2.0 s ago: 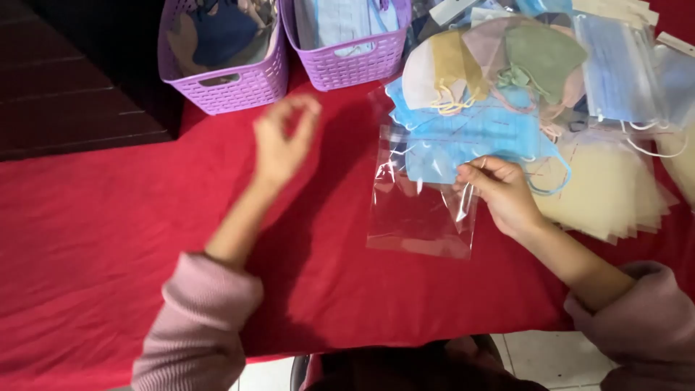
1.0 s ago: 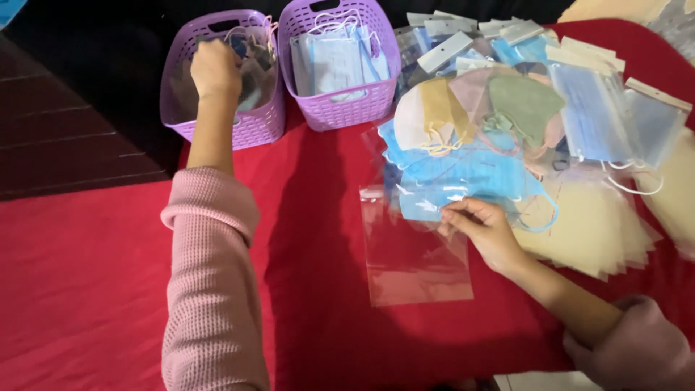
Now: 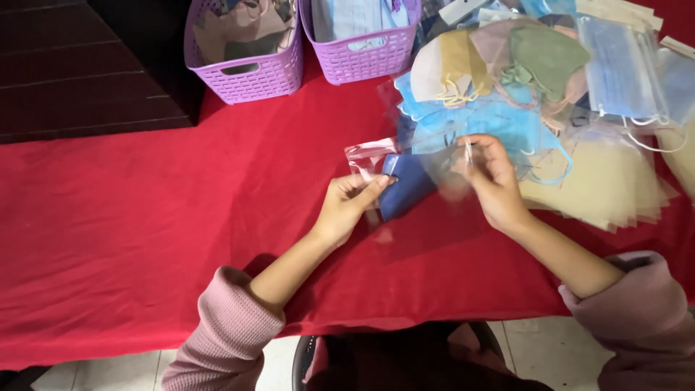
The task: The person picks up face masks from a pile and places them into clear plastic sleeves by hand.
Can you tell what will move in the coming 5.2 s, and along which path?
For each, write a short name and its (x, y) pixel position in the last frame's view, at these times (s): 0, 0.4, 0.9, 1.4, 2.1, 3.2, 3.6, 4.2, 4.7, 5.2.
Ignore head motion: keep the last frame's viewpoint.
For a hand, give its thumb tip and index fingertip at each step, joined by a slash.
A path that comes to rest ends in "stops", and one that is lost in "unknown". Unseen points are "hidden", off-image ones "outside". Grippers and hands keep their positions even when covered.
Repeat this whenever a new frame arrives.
clear plastic sleeve: (416, 195) (417, 196) (411, 202) (398, 175) (361, 174) (338, 158) (313, 150) (345, 167) (357, 179) (358, 179)
navy blue face mask: (406, 185) (417, 193) (522, 110) (514, 155) (469, 209) (428, 177) (423, 177) (428, 175) (435, 171) (431, 202)
left hand: (385, 180)/(391, 180) (384, 185)/(388, 185) (380, 189)/(382, 185) (364, 187)/(358, 178) (365, 190)/(367, 186) (408, 218)/(418, 209) (346, 172)/(329, 132) (355, 185)/(362, 170) (367, 193)/(371, 180) (369, 185)/(375, 181)
right hand: (462, 161)/(466, 140) (439, 213)/(448, 162) (536, 122)/(559, 109) (517, 149)/(511, 136) (474, 191)/(465, 185) (437, 188)/(433, 173) (434, 180)/(434, 166) (438, 181)/(437, 164) (447, 174)/(444, 158) (440, 194)/(433, 180)

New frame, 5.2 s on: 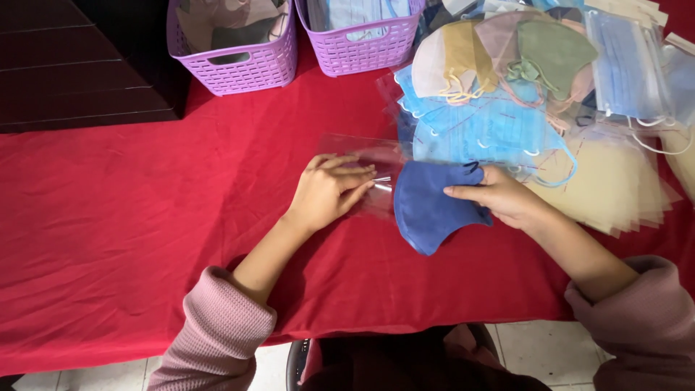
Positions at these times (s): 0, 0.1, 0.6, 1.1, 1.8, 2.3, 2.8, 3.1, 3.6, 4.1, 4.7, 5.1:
clear plastic sleeve: (358, 177) (358, 175) (371, 185) (371, 185) (384, 196) (387, 186) (386, 173) (383, 167) (409, 187) (410, 193) (409, 191) (413, 202)
navy blue face mask: (437, 203) (436, 207) (439, 192) (445, 193) (442, 198) (446, 188) (445, 189) (447, 185) (426, 177) (417, 190) (406, 190) (407, 200)
left hand: (370, 183)/(376, 179) (374, 187)/(379, 182) (394, 205)/(398, 198) (397, 207)/(398, 200) (402, 214)/(403, 208) (412, 236)/(424, 197) (408, 211)/(429, 192) (400, 204)/(420, 182) (422, 225)/(440, 207) (379, 186)/(372, 154) (384, 187)/(378, 173) (401, 201)/(395, 186)
right hand: (444, 194)/(436, 179) (444, 197)/(436, 184) (445, 182)/(440, 167) (443, 191)/(444, 168) (444, 200)/(451, 190) (439, 185)/(447, 163) (438, 196)/(439, 169) (475, 196)/(463, 190) (445, 185)/(450, 192) (442, 188)/(442, 187) (445, 192)/(445, 186) (442, 204)/(443, 198)

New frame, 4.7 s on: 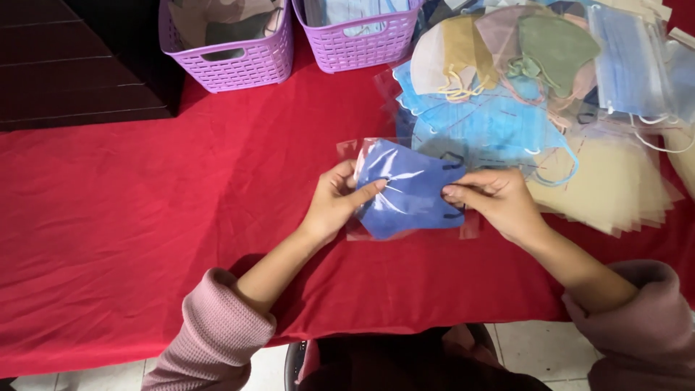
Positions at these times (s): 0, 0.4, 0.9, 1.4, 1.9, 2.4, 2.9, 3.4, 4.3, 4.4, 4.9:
clear plastic sleeve: (410, 190) (415, 201) (418, 192) (414, 196) (401, 189) (534, 43) (524, 45) stops
navy blue face mask: (407, 189) (409, 200) (411, 192) (405, 196) (390, 186) (525, 30) (517, 38) stops
clear plastic sleeve: hidden hidden hidden hidden hidden hidden (595, 177) (607, 181) (444, 168) (430, 169) (415, 204)
left hand: (385, 185)/(379, 171) (402, 200)/(396, 185) (393, 192)/(389, 181) (391, 190)/(387, 184) (376, 178)/(372, 174) (357, 166)/(358, 147) (359, 165)/(362, 148) (360, 167)/(363, 150) (385, 199)/(378, 150) (393, 196)/(390, 159) (392, 202)/(389, 192)
right hand: (446, 191)/(447, 184) (443, 202)/(444, 196) (445, 198)/(444, 181) (446, 202)/(441, 192) (446, 194)/(444, 163) (562, 84)/(574, 75) (575, 157)/(618, 143) (596, 169)/(617, 152) (490, 174)/(496, 169) (466, 194)/(477, 183) (462, 188)/(459, 176)

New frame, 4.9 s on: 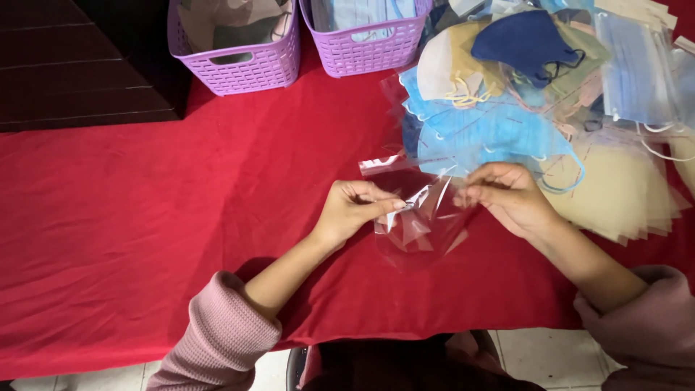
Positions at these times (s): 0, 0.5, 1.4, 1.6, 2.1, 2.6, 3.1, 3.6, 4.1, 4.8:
clear plastic sleeve: (421, 209) (436, 200) (435, 201) (434, 200) (426, 202) (412, 188) (407, 202) (421, 208) (427, 212) (426, 216)
gray face mask: (243, 36) (243, 36) (269, 28) (257, 27) (311, 2) (424, 200) (450, 173) (543, 124) (532, 140) (530, 128)
left hand: (399, 206)/(396, 196) (351, 139)/(348, 126) (255, 32)/(257, 32) (271, 45)/outside outside (386, 190)/(407, 185) (398, 194)/(398, 190) (406, 209)/(406, 201) (415, 214)/(413, 208) (422, 216)/(415, 207)
right hand: (469, 193)/(465, 181) (472, 175)/(477, 172) (468, 175)/(475, 174) (468, 175)/(475, 174) (470, 185)/(467, 186) (460, 180)/(461, 179) (467, 171)/(469, 157) (540, 142)/(563, 170) (521, 165)/(532, 154) (515, 161)/(524, 141)

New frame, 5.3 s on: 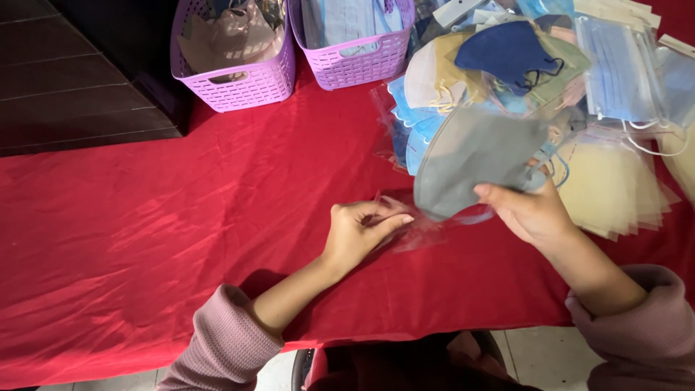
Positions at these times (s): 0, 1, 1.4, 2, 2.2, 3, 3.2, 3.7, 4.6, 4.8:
clear plastic sleeve: (418, 219) (428, 218) (418, 219) (411, 194) (414, 194) (388, 162) stops
gray face mask: (478, 160) (441, 216) (438, 222) (434, 207) (428, 202) (407, 173) (408, 170) (406, 170) (399, 164) (400, 165)
left hand: (411, 221)/(401, 215) (410, 224)/(414, 213) (406, 243)/(420, 233) (390, 204)/(401, 183) (420, 218)/(417, 215) (395, 200)/(389, 203) (403, 199)/(398, 198) (387, 193)/(389, 195) (385, 185)/(381, 182) (388, 190)/(382, 187)
right hand: (479, 186)/(485, 150) (454, 212)/(456, 207) (468, 236)/(452, 221) (453, 213)/(453, 217) (445, 192)/(456, 212) (442, 187)/(448, 188) (447, 185)/(446, 185) (427, 193)/(429, 192) (430, 184)/(432, 189) (417, 190)/(424, 195)

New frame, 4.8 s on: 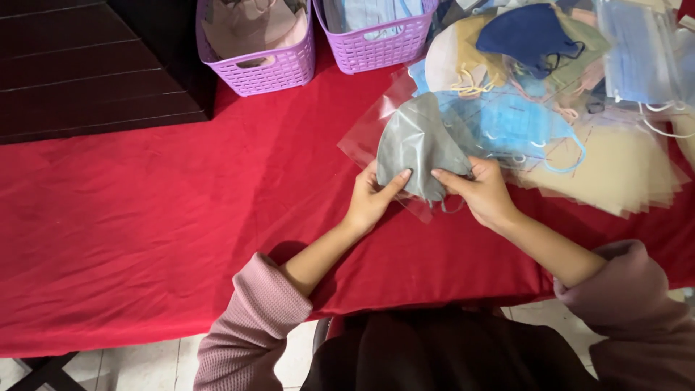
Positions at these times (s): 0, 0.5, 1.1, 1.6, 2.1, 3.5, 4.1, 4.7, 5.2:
clear plastic sleeve: (410, 147) (419, 140) (427, 141) (424, 165) (408, 159) (513, 100) stops
gray face mask: (420, 147) (424, 134) (434, 139) (421, 164) (399, 159) (508, 97) stops
clear plastic sleeve with white header: hidden hidden hidden hidden hidden hidden (463, 90) (382, 133) (376, 141)
left hand: (407, 171)/(401, 168) (421, 185)/(418, 182) (426, 209)/(420, 185) (403, 168)/(395, 158) (392, 167)/(385, 160) (380, 154)/(380, 135) (401, 176)/(405, 146) (369, 148)/(359, 125) (382, 154)/(389, 146)
right hand: (435, 171)/(441, 176) (438, 152)/(441, 152) (430, 152)/(438, 133) (440, 172)/(445, 167) (459, 146)/(462, 134) unknown

